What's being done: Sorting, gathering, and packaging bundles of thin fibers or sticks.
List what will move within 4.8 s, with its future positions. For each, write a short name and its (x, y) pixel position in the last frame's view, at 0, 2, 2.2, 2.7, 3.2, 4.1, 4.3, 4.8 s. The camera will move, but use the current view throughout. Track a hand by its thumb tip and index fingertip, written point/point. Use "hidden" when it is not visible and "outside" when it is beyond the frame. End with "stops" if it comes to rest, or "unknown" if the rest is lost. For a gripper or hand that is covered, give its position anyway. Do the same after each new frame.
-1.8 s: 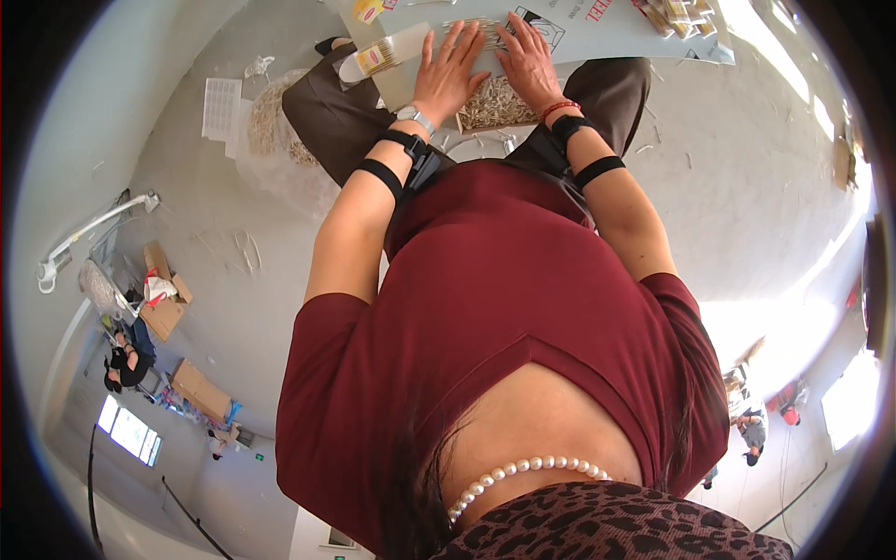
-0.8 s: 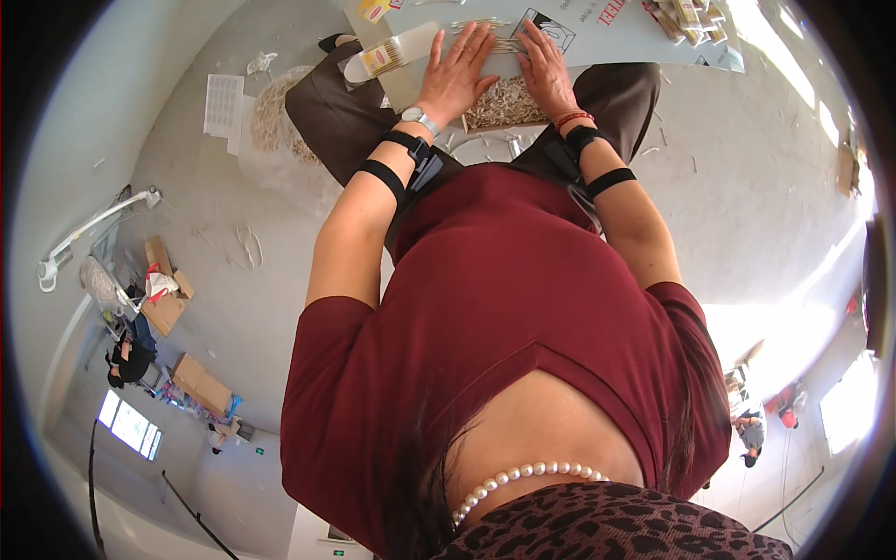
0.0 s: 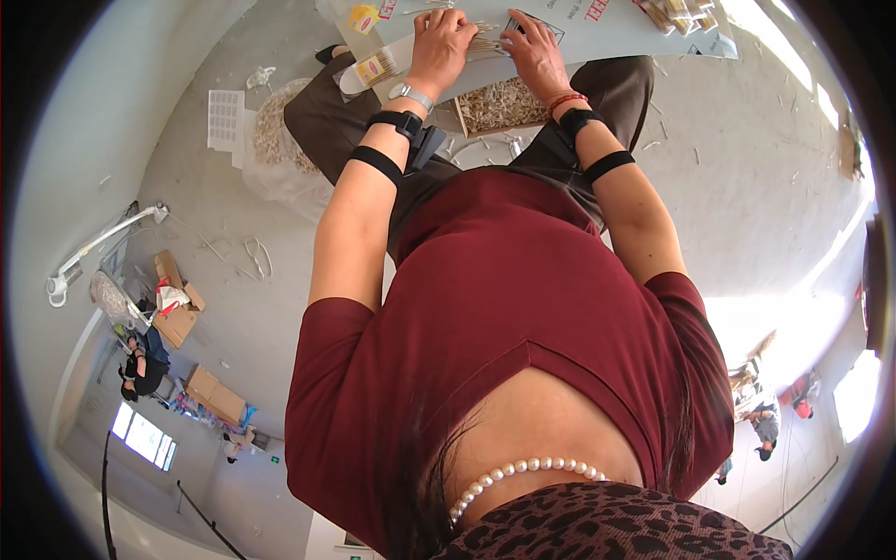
bunch of cotton swabs: (484, 38) (493, 40) (488, 43) (468, 37) stops
left hand: (469, 38)/(473, 33) (498, 66)/(478, 22) (493, 70)/(474, 27) (477, 63)/(427, 28) (479, 57)/(437, 24) (476, 52)/(434, 21) (482, 62)/(451, 24) (475, 59)/(450, 22)
right hand: (506, 44)/(503, 31) (497, 53)/(505, 23) (492, 58)/(499, 26) (492, 48)/(509, 9) (479, 51)/(492, 12) (468, 45)/(479, 3) (464, 47)/(468, 8) unknown

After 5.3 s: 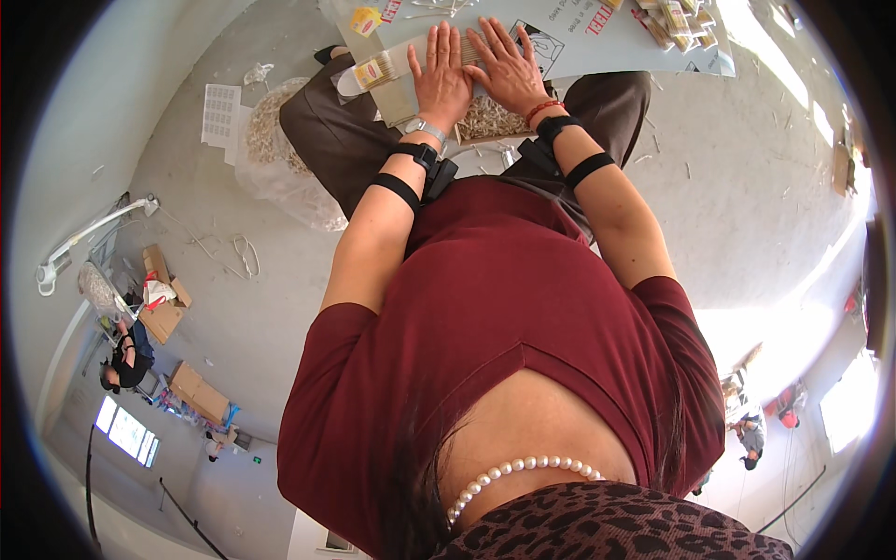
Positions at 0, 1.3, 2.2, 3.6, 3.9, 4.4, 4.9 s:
left hand: (471, 65)/(456, 28) (469, 66)/(435, 33) (474, 63)/(455, 28) (472, 69)/(442, 36) (466, 76)/(446, 44) (457, 86)/(459, 64) (456, 83)/(459, 65)
right hand: (465, 67)/(470, 30) (476, 61)/(488, 24) unknown

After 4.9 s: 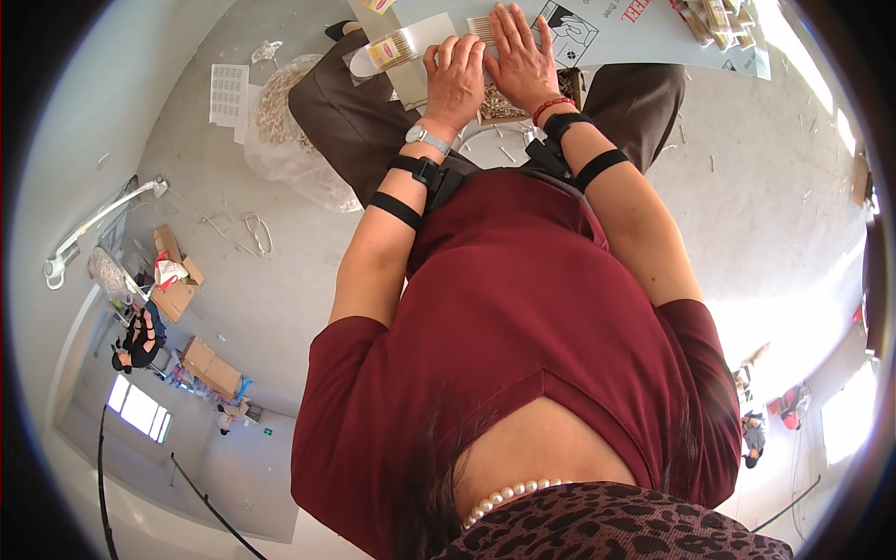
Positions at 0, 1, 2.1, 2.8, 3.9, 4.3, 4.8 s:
bunch of cotton swabs: (480, 28) (478, 27) hidden (482, 29) (451, 26) (432, 32) (431, 32)

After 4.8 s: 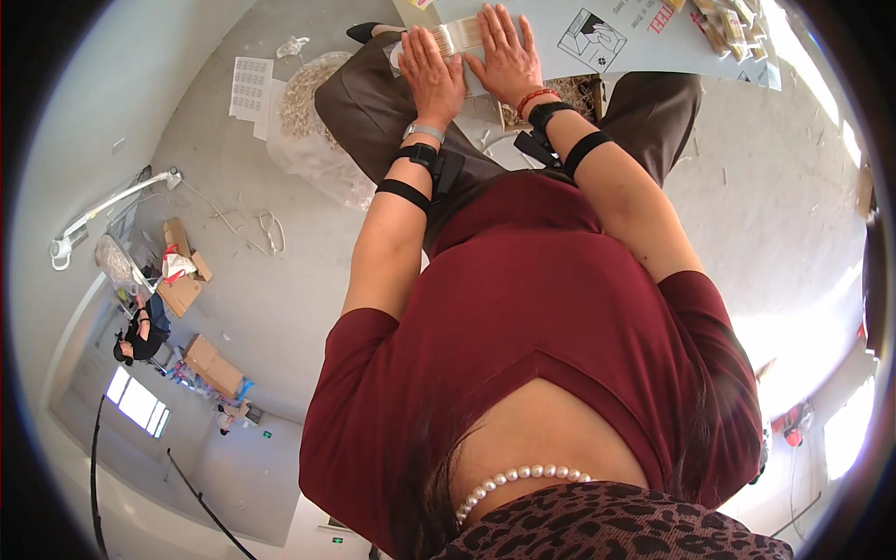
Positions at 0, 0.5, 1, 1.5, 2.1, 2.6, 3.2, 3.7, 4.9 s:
bunch of cotton swabs: (465, 34) (462, 35) (446, 41) (447, 41) (447, 38) (450, 39) (451, 39) (449, 40) hidden
left hand: (461, 57)/(424, 29) (457, 58)/(418, 30) (456, 56)/(419, 30) (462, 56)/(422, 30) (464, 52)/(424, 27) (398, 45)/(411, 42) (410, 39)/(422, 39) (409, 40)/(421, 40) (402, 44)/(416, 43)
right hand: (467, 54)/(485, 12) (463, 59)/(478, 14) (453, 60)/(458, 23) (449, 60)/(446, 24) (453, 58)/(453, 19) (446, 62)/(455, 17) (447, 65)/(458, 18) (440, 67)/(450, 21) unknown

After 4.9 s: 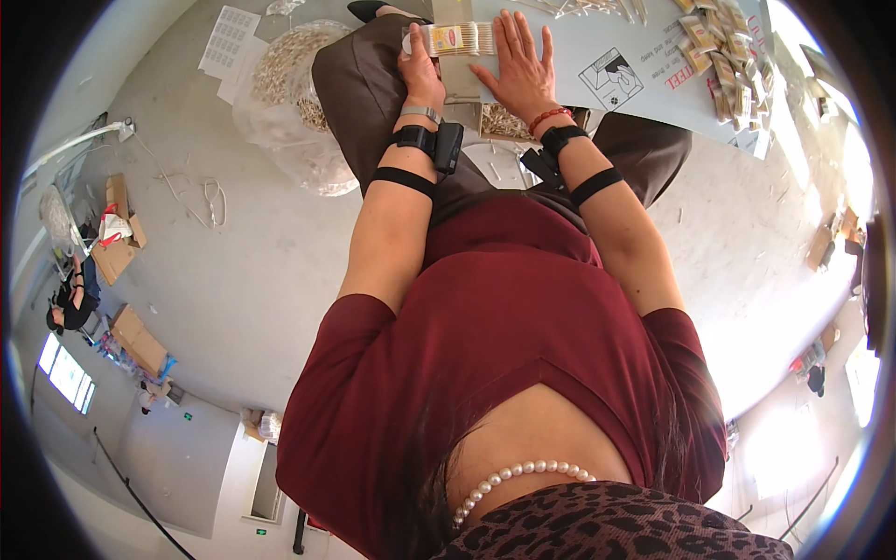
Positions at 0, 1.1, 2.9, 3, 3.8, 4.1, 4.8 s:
left hand: (412, 28)/(425, 31) (415, 26)/(425, 27) (421, 49)/(428, 49) (424, 49)/(430, 49) (422, 40)/(442, 39) (423, 39)/(445, 38) (437, 35)/(438, 32)

